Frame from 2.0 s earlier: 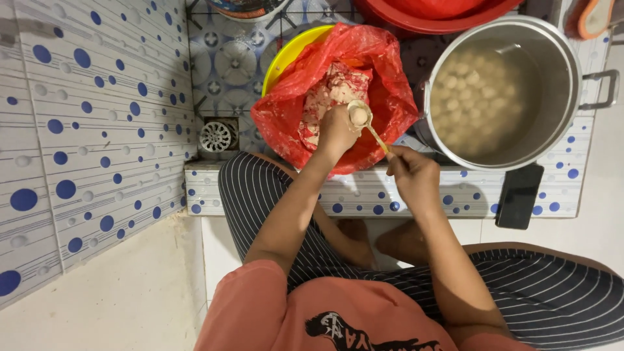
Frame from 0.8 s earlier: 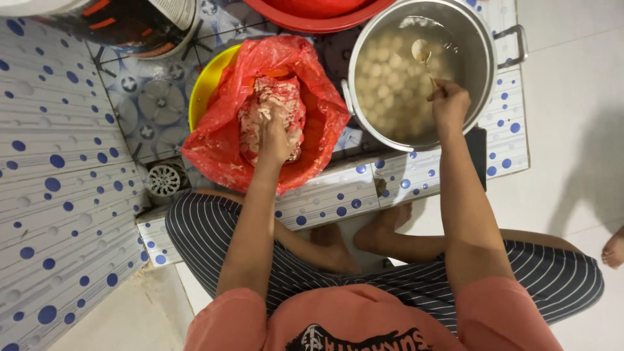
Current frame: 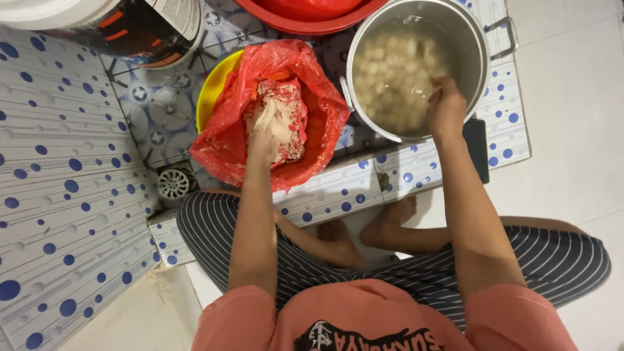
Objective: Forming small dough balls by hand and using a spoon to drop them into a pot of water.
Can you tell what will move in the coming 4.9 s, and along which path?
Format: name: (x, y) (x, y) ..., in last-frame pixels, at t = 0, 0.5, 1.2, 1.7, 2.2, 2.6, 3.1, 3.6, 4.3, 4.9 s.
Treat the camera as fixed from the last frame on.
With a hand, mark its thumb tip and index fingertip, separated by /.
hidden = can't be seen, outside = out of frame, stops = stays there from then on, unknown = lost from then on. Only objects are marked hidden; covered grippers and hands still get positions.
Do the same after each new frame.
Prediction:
gold metal spoon: (427, 66) (383, 112) (386, 115) (386, 115) (381, 113) (365, 114) (310, 123) (295, 133) (316, 142) (428, 86)
lump of pale dough: (276, 122) (277, 128) (266, 134) (240, 142) (261, 136) (261, 139) (273, 135) (271, 142) (271, 121) (272, 116)
small dough ball: hidden hidden hidden hidden hidden hidden hidden (275, 133) (299, 130) hidden
left hand: (264, 103)/(271, 108) (287, 121)/(277, 123) (278, 129)/(269, 128) (248, 124)/(239, 121) (261, 128)/(257, 132) (264, 126)/(267, 125) (274, 115)/(275, 122) (302, 140)/(291, 137) (296, 131)/(295, 127) (282, 112)/(273, 116)
right hand: (441, 91)/(435, 81) (393, 139)/(390, 134) (394, 144)/(392, 138) (394, 145)/(392, 138) (390, 145)/(388, 137) (378, 147)/(376, 139) (341, 150)/(330, 142) (332, 156)/(321, 150) (338, 158)/(335, 153) (446, 100)/(445, 95)

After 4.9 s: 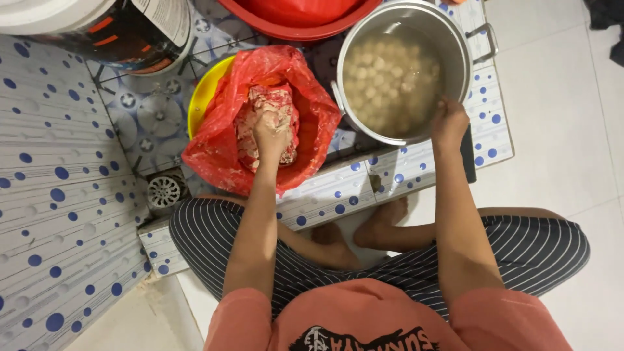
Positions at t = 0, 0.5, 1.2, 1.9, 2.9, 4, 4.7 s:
gold metal spoon: (425, 88) (480, 137) (469, 109) (357, 135) (352, 127) (331, 117) (318, 133)
lump of pale dough: (273, 120) (273, 122) (286, 133) (279, 153) (276, 140) (278, 147) (280, 152)
left hand: (283, 116)/(275, 120) (294, 134)/(283, 118) (272, 121)/(276, 127) (270, 139)/(270, 140) (284, 126)/(280, 131) (304, 137)/(298, 124) (305, 138)/(301, 129)
right hand: (444, 101)/(442, 97) (468, 155)/(465, 158) (461, 149)/(450, 145) (368, 165)/(358, 169) (366, 154)/(358, 162) (360, 142)/(352, 139) (352, 152)/(344, 148)

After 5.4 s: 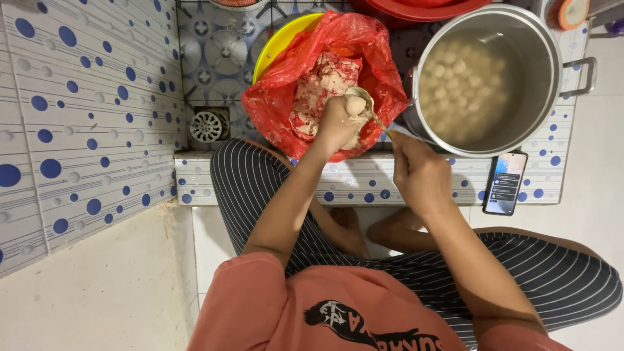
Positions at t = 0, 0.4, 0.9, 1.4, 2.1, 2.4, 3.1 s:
gold metal spoon: (374, 118) (381, 118) (499, 76) (489, 58) (368, 135) (387, 150) (382, 119)
lump of pale dough: (336, 107) (330, 96) (333, 88) (338, 97) (335, 102) (320, 99) (326, 104)
small dough ball: (355, 104) (369, 105) (494, 60) hidden hidden hidden hidden
left hand: (370, 112)/(365, 111) (351, 114)/(351, 108) (347, 106)/(342, 105) (339, 103)/(338, 95) (363, 106)/(361, 103) (340, 96)/(328, 95) (337, 101)/(338, 93)
right hand: (397, 142)/(392, 136) (403, 141)/(399, 137) (506, 98)/(504, 91) (483, 93)/(484, 84) (383, 151)/(378, 144) (407, 166)/(404, 158) (399, 138)/(392, 131)

